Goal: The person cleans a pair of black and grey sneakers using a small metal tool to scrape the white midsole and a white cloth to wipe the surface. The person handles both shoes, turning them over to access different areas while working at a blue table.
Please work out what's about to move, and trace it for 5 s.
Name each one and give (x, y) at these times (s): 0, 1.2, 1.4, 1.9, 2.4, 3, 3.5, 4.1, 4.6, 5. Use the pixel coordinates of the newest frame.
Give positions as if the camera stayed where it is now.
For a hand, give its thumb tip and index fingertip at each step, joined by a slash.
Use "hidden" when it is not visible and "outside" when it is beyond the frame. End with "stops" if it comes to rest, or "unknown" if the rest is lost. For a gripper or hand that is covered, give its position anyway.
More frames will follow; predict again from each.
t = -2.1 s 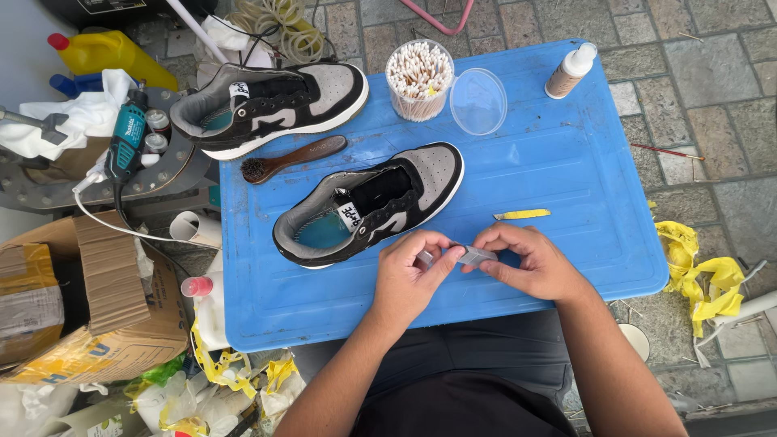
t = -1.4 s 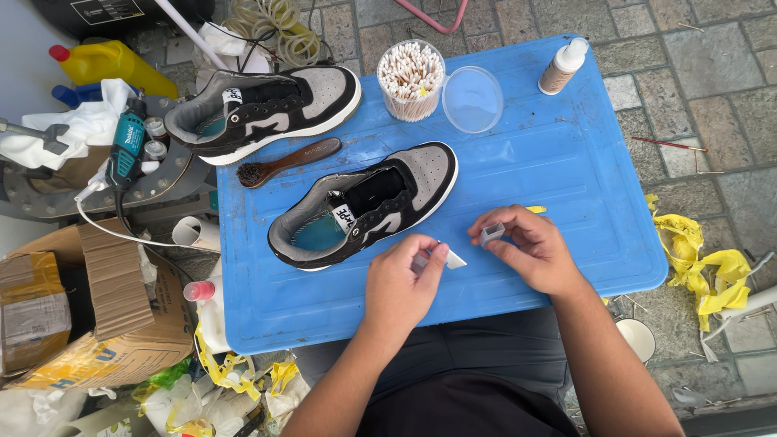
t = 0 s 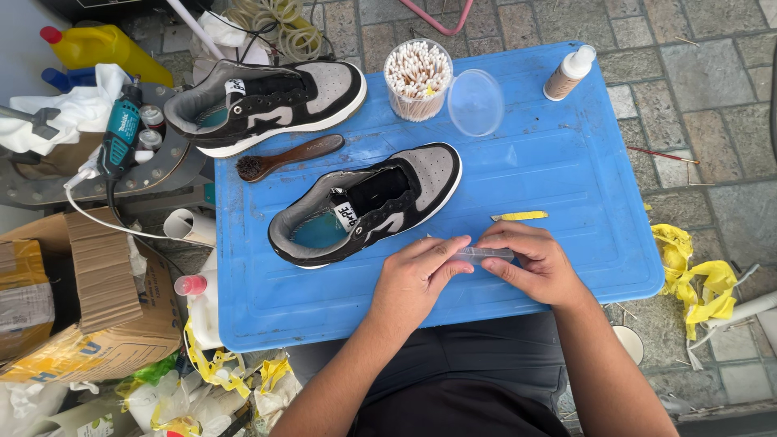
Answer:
black and grey sneaker: (368, 205) (368, 205) (368, 205) (368, 205) (368, 205) (353, 181) (334, 173) (340, 174) (339, 176) (339, 188)
small metal blade: hidden (439, 241) (439, 241) (439, 241) (439, 241) (402, 233) (382, 235) (389, 226) (399, 227) (420, 230)
clear plastic blade case: (483, 252) (477, 252) (478, 252) (489, 256) (590, 174) (584, 164) stops
left hand: (472, 270)/(469, 237) (461, 259)/(461, 235) (463, 260)/(463, 237) (473, 263)/(477, 239) (376, 253)/(346, 223) (350, 196)/(334, 182) (339, 188)/(321, 190) (340, 186)/(331, 190) (341, 196)/(326, 182) (332, 216)/(320, 199)
right hand: (486, 265)/(479, 248) (485, 261)/(481, 241) (484, 261)/(479, 242) (486, 263)/(496, 241) (594, 171)/(610, 175) (427, 254)/(434, 240) (429, 256)/(434, 245) (430, 247)/(437, 239) (433, 242)/(440, 239) (460, 237)/(465, 236)

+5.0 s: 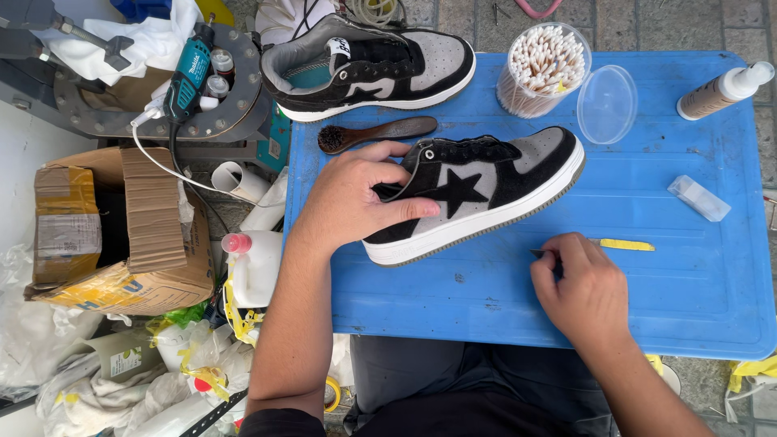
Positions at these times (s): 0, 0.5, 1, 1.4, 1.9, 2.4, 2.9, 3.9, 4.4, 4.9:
black and grey sneaker: (469, 194) (459, 194) (448, 172) (452, 171) (453, 170) (456, 168) (458, 169) (464, 193) (458, 190) (434, 245)
small metal blade: (539, 252) (458, 234) (328, 205) (325, 207) (330, 207) (331, 204) (335, 203) (506, 276) (537, 261) (574, 242)
left hand: (433, 217)/(415, 192) (418, 218)/(412, 195) (410, 198)/(413, 183) (410, 195)/(413, 180) (410, 194)/(415, 179) (410, 194)/(415, 178) (410, 194)/(415, 178) (412, 202)/(413, 192) (441, 268)/(435, 257) (492, 313)/(460, 275)
right hand: (548, 255)/(553, 254) (469, 247)/(462, 223) (424, 223)/(405, 211) (414, 220)/(409, 212) (417, 220)/(408, 212) (426, 226)/(403, 211) (424, 229)/(406, 211) (542, 282)/(536, 271) (560, 284)/(548, 284) (567, 235)/(557, 245)

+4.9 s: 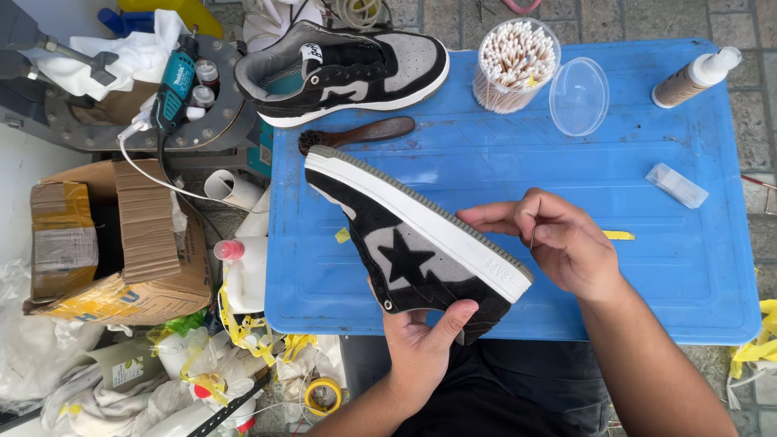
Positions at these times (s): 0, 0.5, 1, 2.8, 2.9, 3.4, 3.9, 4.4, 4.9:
black and grey sneaker: (415, 243) (400, 227) (420, 208) (487, 222) stops
white cloth: (112, 58) (112, 58) (112, 58) (126, 23) (110, 45) (190, 412) (336, 349) (400, 418) (414, 404)
left hand: (471, 306)/(440, 271) (445, 275)/(414, 260) (487, 255)/(438, 236) (87, 25)/(77, 18) (51, 44)/(39, 36) (282, 276)/(276, 270) (437, 309)/(424, 258) (355, 374)/(357, 370) (364, 329)/(376, 325)
right hand: (539, 229)/(531, 239) (598, 251)/(573, 248) (583, 254)/(563, 256) unknown

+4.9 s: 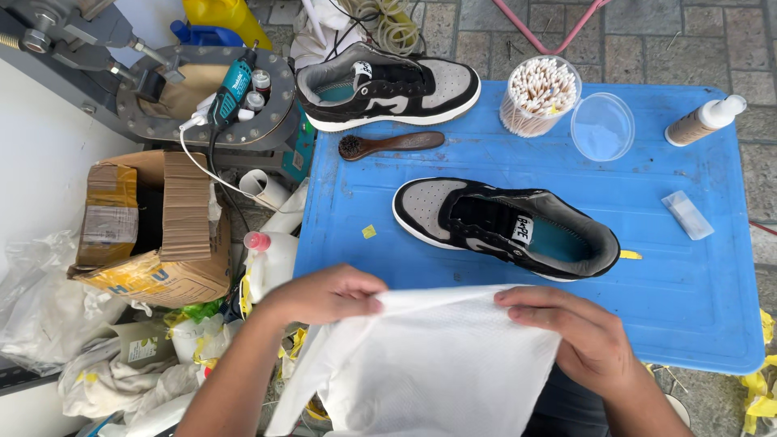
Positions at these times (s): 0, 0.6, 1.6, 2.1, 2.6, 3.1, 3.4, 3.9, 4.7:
black and grey sneaker: (506, 227) (506, 227) (506, 227) (506, 227) (503, 217) (646, 195) (656, 180) (554, 232) (498, 232)
white cloth: (425, 362) (420, 364) (392, 318) (399, 322) (398, 319) (446, 300) (456, 302) (468, 301) (461, 287)
small metal blade: hidden hidden hidden hidden hidden hidden outside (704, 334) hidden
left hand: (384, 309)/(394, 309) (373, 318)/(374, 298) (376, 259)/(372, 239) (446, 307)/(400, 245) (456, 307)/(399, 238) (523, 259)/(512, 199) (561, 238)/(554, 193) (580, 219)/(570, 185) (448, 166)/(472, 172)
right hand: (521, 327)/(512, 313) (534, 306)/(508, 295) (537, 322)/(501, 302) (580, 305)/(595, 267) (542, 254)/(565, 247) (721, 225)/(761, 226) (748, 232)/outside (642, 279)/(669, 280) (537, 258)/(551, 251)

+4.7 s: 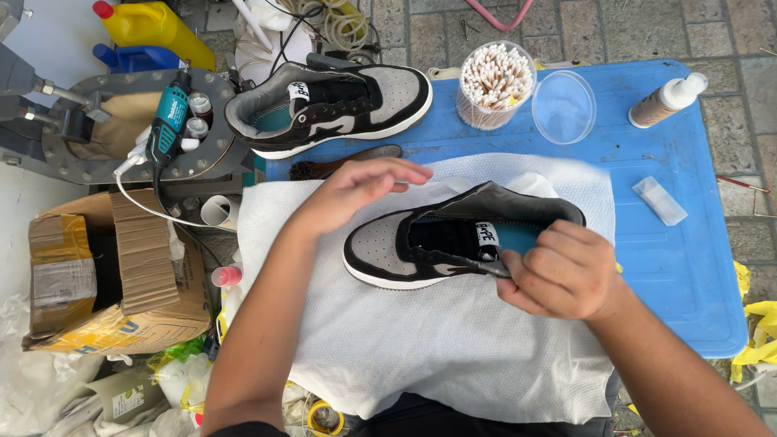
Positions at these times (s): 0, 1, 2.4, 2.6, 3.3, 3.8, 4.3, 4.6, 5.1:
black and grey sneaker: (459, 239) (441, 252) stops
black and grey sneaker: (330, 108) (330, 108) (323, 101) (320, 97) (348, 152) (352, 150) stops
white cloth: (431, 297) (431, 297) (412, 289) (410, 290) (421, 286) stops
wooden shoe brush: (346, 161) (346, 161) (346, 161) (346, 161) (290, 156) (299, 154) (285, 125) stops
left hand: (395, 181)/(423, 180) (313, 157)/(287, 142) (313, 209)/(315, 197) (311, 199)/(297, 171) (300, 173)/(276, 164) (291, 171)/(269, 169) (287, 158)/(263, 158) (254, 159)/(237, 154) (363, 296)/(329, 262)
right hand: (497, 266)/(510, 259) (409, 275)/(399, 248) (323, 127)/(341, 109) (333, 131)/(365, 114) (381, 182)/(365, 180) (391, 173)/(374, 172) (372, 160)/(352, 157) (441, 188)/(480, 158) (530, 272)/(585, 261)

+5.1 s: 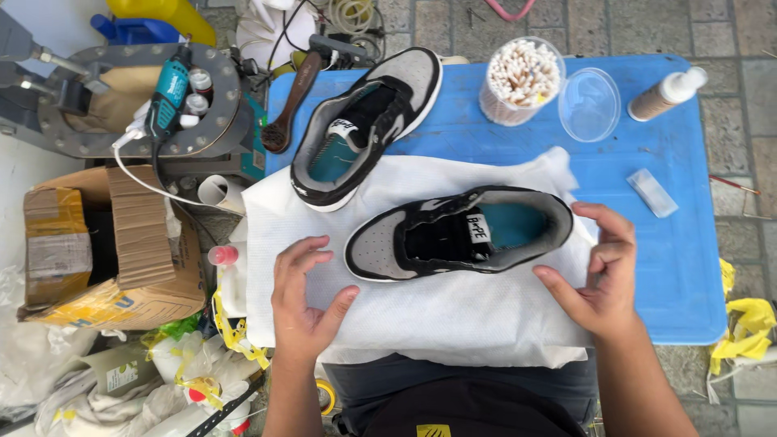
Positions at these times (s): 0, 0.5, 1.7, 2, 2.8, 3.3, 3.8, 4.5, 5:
black and grey sneaker: (459, 235) (468, 229) (461, 228) (461, 229) (465, 218) stops
small metal blade: hidden hidden hidden hidden (460, 319) (453, 290) (452, 280) stops
left hand: (368, 286)/(334, 252) (475, 257)/(449, 232) (430, 272)/(417, 226) (418, 287)/(405, 240) (412, 283)/(408, 229) (417, 286)/(409, 239) stops
right hand: (535, 266)/(592, 257) (537, 243)/(598, 231) (537, 203)/(581, 202) (538, 201)/(585, 202) (465, 334)/(466, 310) (466, 303)/(466, 288) (464, 294)/(466, 280) stops

